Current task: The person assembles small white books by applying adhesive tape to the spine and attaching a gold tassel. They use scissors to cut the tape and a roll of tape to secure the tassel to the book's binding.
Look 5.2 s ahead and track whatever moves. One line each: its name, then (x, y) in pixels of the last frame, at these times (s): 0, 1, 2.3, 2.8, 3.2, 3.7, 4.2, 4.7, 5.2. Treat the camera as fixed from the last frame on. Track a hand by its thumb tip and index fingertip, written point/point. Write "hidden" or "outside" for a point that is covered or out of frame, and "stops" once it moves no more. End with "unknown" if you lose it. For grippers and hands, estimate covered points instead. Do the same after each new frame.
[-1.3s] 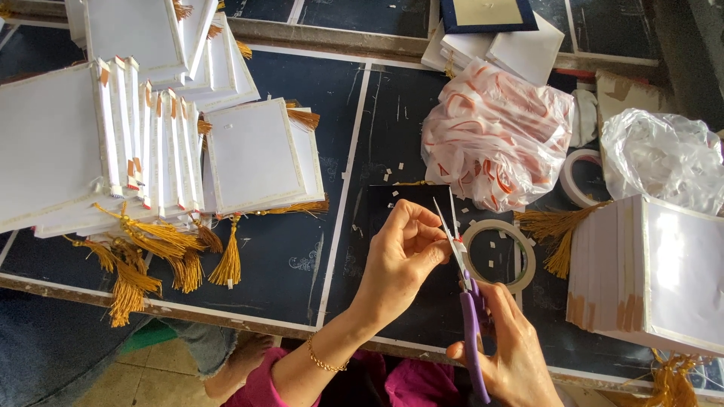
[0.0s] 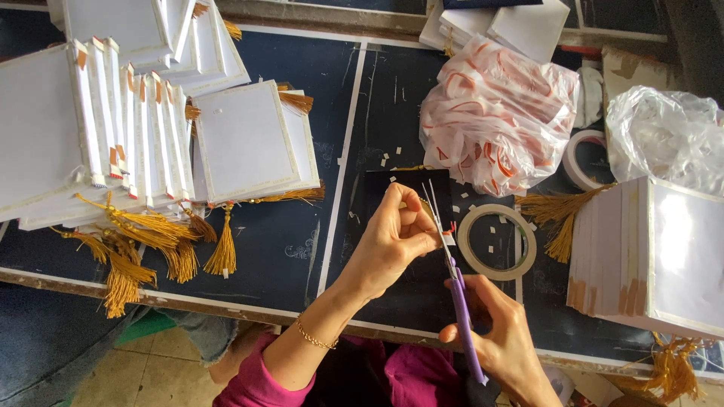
purple-handled scissors: (454, 271) (459, 264) (454, 262) (462, 263) (475, 245) (461, 231) (482, 223) stops
small red ribbon piece with white tape: (446, 236) (450, 237) (440, 222) (413, 203) (393, 189) (369, 172) stops
small red ribbon snippet with white tape: hidden hidden hidden (455, 219) (459, 205) (452, 206) (442, 207) (456, 244) (460, 248)
left hand: (438, 241)/(417, 216) (453, 238)/(446, 244) (436, 222)/(434, 230) (432, 212)/(438, 210) (396, 162)/(423, 136) (444, 185)/(440, 195) (433, 200)/(444, 197) (456, 249)/(456, 228) (453, 250)/(454, 248)
right hand: (437, 328)/(444, 291) (428, 319)/(466, 284) (425, 313)/(470, 302) (445, 309)/(455, 304) (450, 284)/(502, 282) (443, 262)/(501, 266) (498, 278)/(513, 234) (468, 249)/(468, 257) (470, 247)/(469, 249)

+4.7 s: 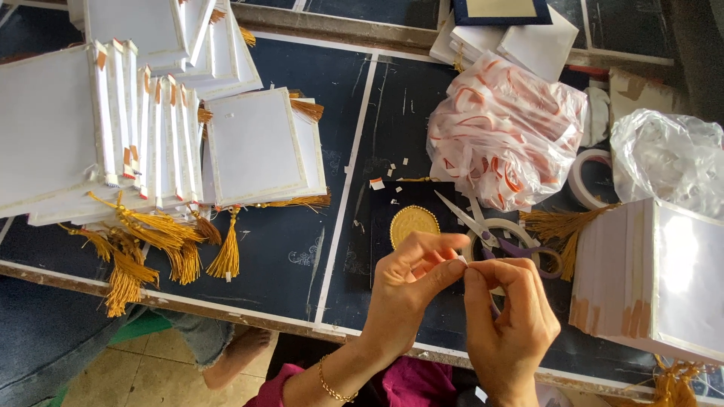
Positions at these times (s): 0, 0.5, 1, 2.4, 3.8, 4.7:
small red ribbon snippet with white tape: (463, 260) (467, 264) hidden (477, 273) (473, 275) outside
left hand: (463, 265)/(463, 243) (460, 266)/(462, 264) (463, 274)/(465, 278) (468, 266)/(465, 271) (461, 271)/(463, 272) (668, 336)/(705, 304)
right hand: (475, 265)/(475, 273) (477, 264)/(476, 266) (480, 272)/(476, 278) (507, 271)/(518, 268) (515, 237)/(535, 270) outside

